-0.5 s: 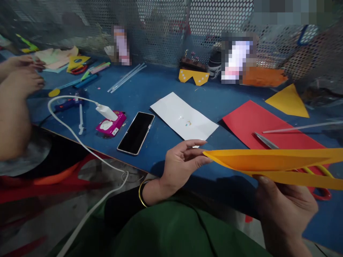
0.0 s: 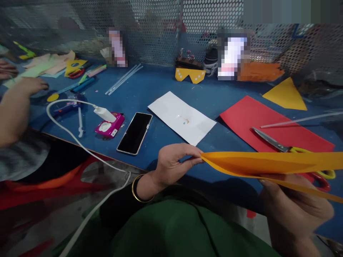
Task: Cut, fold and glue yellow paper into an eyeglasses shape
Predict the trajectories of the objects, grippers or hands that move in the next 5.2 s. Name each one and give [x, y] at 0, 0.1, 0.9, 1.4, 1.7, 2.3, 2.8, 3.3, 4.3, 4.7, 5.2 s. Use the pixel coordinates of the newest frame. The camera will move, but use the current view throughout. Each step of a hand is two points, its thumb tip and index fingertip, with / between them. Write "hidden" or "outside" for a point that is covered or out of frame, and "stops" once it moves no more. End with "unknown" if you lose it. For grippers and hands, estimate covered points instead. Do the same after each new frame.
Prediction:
folded yellow paper: [265, 165] [268, 167] [274, 175] [282, 172] [280, 168] [285, 172] [275, 161] [264, 149] [254, 148] [250, 144] [250, 147]
left hand: [206, 160]/[205, 160] [206, 162]/[206, 164] [211, 168]/[206, 168] [211, 169]/[205, 168] [222, 169]/[212, 157] [220, 167]/[223, 162] [212, 158]/[216, 160] [211, 151]/[214, 153] [210, 155]/[211, 157] [205, 154]/[206, 155] [215, 160]/[211, 154]

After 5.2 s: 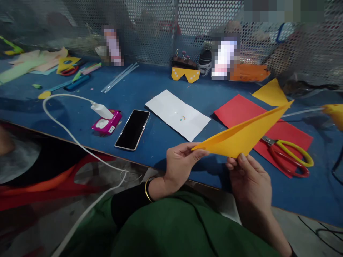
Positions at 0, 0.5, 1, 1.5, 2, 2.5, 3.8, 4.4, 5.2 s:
folded yellow paper: [240, 138] [243, 137] [250, 140] [238, 135] [232, 140] [228, 154] [227, 157] [222, 148] [216, 160]
scissors with red and yellow handles: [273, 143] [273, 143] [273, 143] [273, 143] [273, 143] [273, 143] [273, 143] [271, 142] [303, 132]
left hand: [210, 150]/[206, 146] [214, 153]/[210, 149] [215, 152]/[212, 151] [212, 151]/[207, 148] [210, 153]/[207, 154] [214, 156]/[210, 158] [238, 128]/[225, 132] [224, 121]/[217, 123] [236, 135]/[234, 132]
right hand: [238, 154]/[238, 154] [237, 155]/[236, 155] [214, 154]/[215, 152] [238, 152]/[237, 155] [237, 156]/[235, 157] [229, 157]/[230, 160] [234, 138]/[234, 143] [271, 149]/[272, 141] [270, 144]/[280, 126]

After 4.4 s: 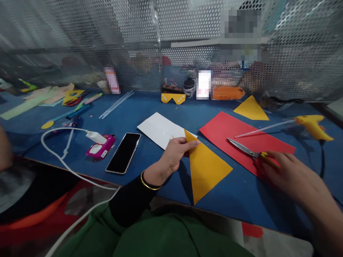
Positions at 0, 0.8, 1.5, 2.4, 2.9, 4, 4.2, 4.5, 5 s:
folded yellow paper: [205, 168] [198, 181] [195, 129] [188, 124] [187, 126] [155, 140] [153, 141] stops
scissors with red and yellow handles: [257, 156] [271, 149] [224, 139] [215, 140] [217, 141] [237, 176] [232, 178] [232, 178] [235, 172]
left hand: [203, 142]/[199, 143] [211, 155]/[212, 152] [201, 144]/[204, 147] [199, 141]/[196, 139] [204, 148]/[201, 143] [195, 154]/[188, 157] [192, 157]/[188, 161] [190, 159]/[186, 162] [189, 154]/[192, 155]
right hand: [259, 163]/[258, 155] [248, 161]/[254, 143] [210, 148]/[221, 130] [200, 148]/[208, 135] [203, 149]/[210, 135] [230, 182]/[234, 157] [231, 182]/[234, 157] [231, 186]/[238, 159] [226, 182]/[229, 157]

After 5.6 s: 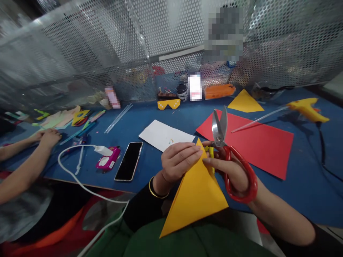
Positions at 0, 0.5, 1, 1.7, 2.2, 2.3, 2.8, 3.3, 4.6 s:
folded yellow paper: [196, 194] [203, 176] [203, 170] [194, 180] [199, 154] [195, 141] [184, 130] [183, 130] [164, 131]
scissors with red and yellow handles: [222, 146] [225, 136] [217, 136] [215, 138] [222, 135] [230, 133] [227, 137] [225, 138] [225, 156]
left hand: [198, 159]/[206, 153] [209, 141]/[206, 142] [201, 139]/[198, 141] [211, 161]/[209, 144] [201, 142]/[196, 135] [188, 134]/[185, 137] [202, 139]/[203, 143] [210, 149]/[207, 139] [193, 135]/[190, 136]
right hand: [202, 156]/[201, 144] [206, 148]/[208, 135] [203, 148]/[204, 136] [205, 149]/[205, 140] [210, 147]/[210, 137] [214, 139]/[216, 132] [210, 140]/[214, 134] [209, 142]/[210, 137] [218, 170]/[220, 151]

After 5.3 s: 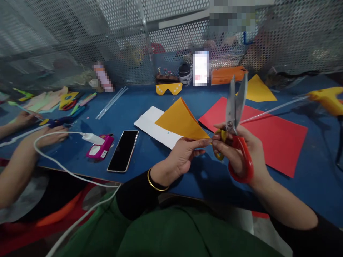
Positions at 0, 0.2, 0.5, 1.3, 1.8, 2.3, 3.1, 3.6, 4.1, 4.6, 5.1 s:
folded yellow paper: [181, 121] [187, 122] [175, 119] [170, 117] [172, 117] [174, 117] [178, 118] [179, 119] [181, 120] [193, 122] [204, 126]
scissors with red and yellow handles: [233, 133] [235, 132] [230, 138] [229, 149] [229, 150] [228, 150] [228, 152] [226, 151] [228, 150] [241, 124] [238, 122]
left hand: [214, 141]/[208, 136] [216, 142]/[211, 138] [208, 133]/[204, 133] [204, 130]/[199, 125] [205, 130]/[199, 124] [204, 131]/[200, 129] [207, 135]/[204, 132] [210, 138]/[207, 134] [211, 138]/[208, 136] [220, 149]/[216, 144] [211, 132]/[211, 134]
right hand: [210, 142]/[215, 128] [212, 140]/[218, 128] [216, 147]/[220, 133] [223, 159]/[223, 144] [223, 159]/[224, 145] [221, 162]/[224, 147] [220, 164]/[226, 148] [217, 164]/[225, 146] [219, 160]/[225, 148] [219, 137]/[222, 126] [217, 131]/[220, 121]

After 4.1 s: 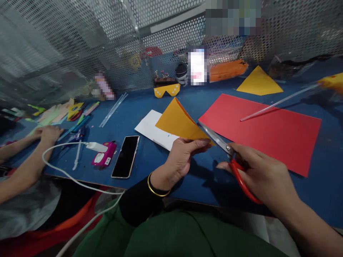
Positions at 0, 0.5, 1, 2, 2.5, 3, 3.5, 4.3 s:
folded yellow paper: [178, 123] [191, 124] [202, 127] [207, 121] [205, 129] [206, 131] [211, 127] [165, 115]
scissors with red and yellow handles: [230, 151] [241, 125] [237, 123] [281, 113] [258, 121] [258, 123] [267, 118] [220, 154]
left hand: [210, 140]/[208, 138] [220, 151]/[216, 145] [209, 134]/[211, 136] [207, 135]/[209, 134] [212, 138]/[214, 137] [194, 123]/[215, 132] [215, 150]/[222, 149] [172, 127]/[165, 116]
right hand: [221, 162]/[227, 148] [218, 138]/[222, 126] [216, 132]/[220, 121] [241, 122]/[246, 112] [228, 130]/[232, 120] [229, 130]/[234, 120] [239, 123]/[243, 113] [230, 158]/[228, 144]

